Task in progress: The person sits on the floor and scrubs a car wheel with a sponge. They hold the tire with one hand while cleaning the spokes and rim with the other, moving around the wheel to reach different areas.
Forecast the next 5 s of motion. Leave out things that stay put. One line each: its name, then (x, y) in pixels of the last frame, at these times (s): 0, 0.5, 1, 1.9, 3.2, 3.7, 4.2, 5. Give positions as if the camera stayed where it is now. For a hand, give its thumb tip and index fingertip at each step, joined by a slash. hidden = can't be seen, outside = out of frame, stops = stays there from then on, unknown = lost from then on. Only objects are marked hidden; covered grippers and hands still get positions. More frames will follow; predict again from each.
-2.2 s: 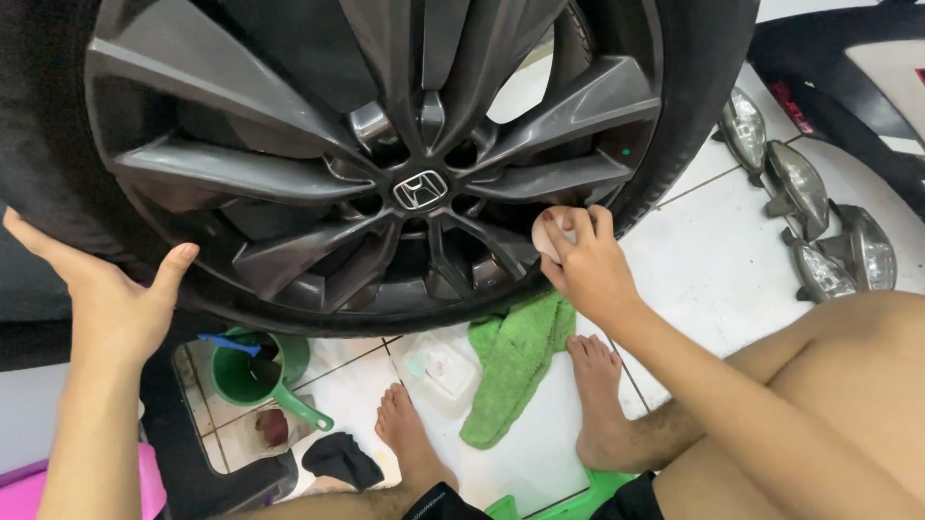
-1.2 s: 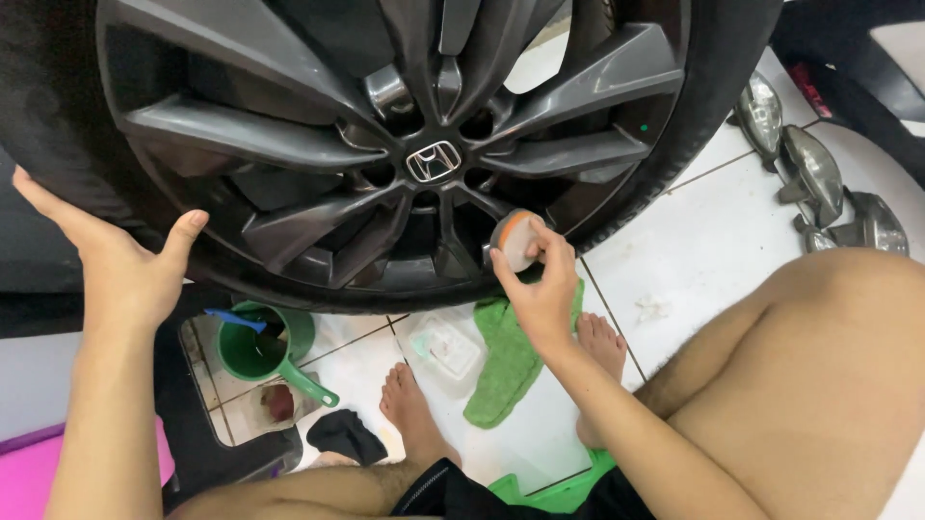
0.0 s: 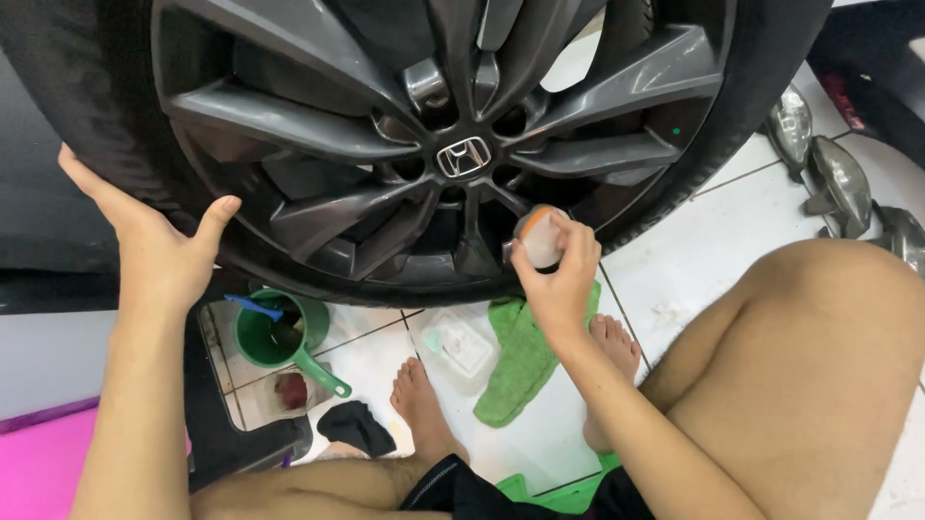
round white and orange sponge pad: (541, 237) (546, 226) (496, 214) (491, 226) (474, 255) (481, 259) (491, 241) (498, 257)
left hand: (231, 194)/(63, 152) (229, 196)/(65, 142) (230, 192)/(66, 140) (230, 191)/(60, 136) (232, 191)/(57, 131) (234, 194)/(70, 135) stops
right hand: (519, 247)/(549, 224) (529, 231)/(546, 204) (472, 231)/(487, 199) (468, 237)/(482, 209) (454, 270)/(476, 237) (464, 270)/(485, 241) (485, 242)/(503, 221) (483, 262)/(504, 237)

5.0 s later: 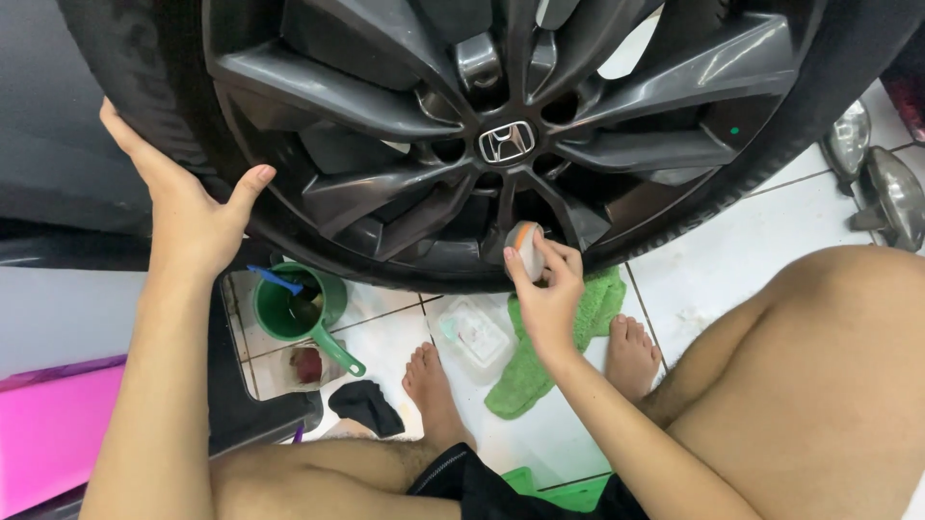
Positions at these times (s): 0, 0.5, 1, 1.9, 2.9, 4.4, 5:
round white and orange sponge pad: (525, 251) (529, 267) (511, 267) (491, 280) (440, 286) (448, 229) (369, 266)
left hand: (270, 163)/(105, 101) (266, 167)/(103, 102) (270, 161)/(105, 103) (269, 162)/(102, 102) (273, 162)/(104, 100) (257, 160)/(83, 94) (237, 162)/(95, 93)
right hand: (509, 256)/(532, 232) (511, 267)/(533, 250) (490, 278)/(516, 258) (480, 294)/(479, 273) (430, 302)/(434, 280) (435, 236)/(436, 218) (357, 285)/(358, 256)

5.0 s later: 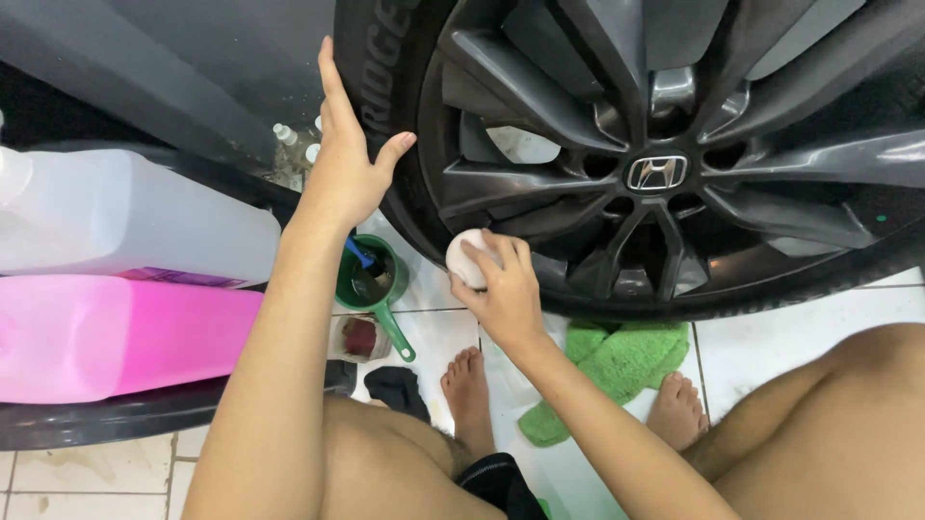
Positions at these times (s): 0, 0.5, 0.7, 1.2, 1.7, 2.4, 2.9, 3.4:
round white and orange sponge pad: (473, 259) (474, 240) (458, 243) (536, 210) (538, 182) (644, 196) (635, 194) (667, 191)
left hand: (407, 131)/(323, 40) (407, 134)/(322, 44) (409, 133)/(324, 44) (408, 133)/(323, 43) (407, 137)/(322, 44) (410, 134)/(323, 40) (411, 133)/(325, 46) (421, 263)/(401, 296)
right hand: (456, 273)/(465, 246) (454, 254)/(468, 226) (442, 261)/(451, 239) (504, 219)/(533, 199) (518, 202)/(528, 178) (635, 222)/(652, 214) (617, 213)/(641, 216) (643, 202)/(675, 216)

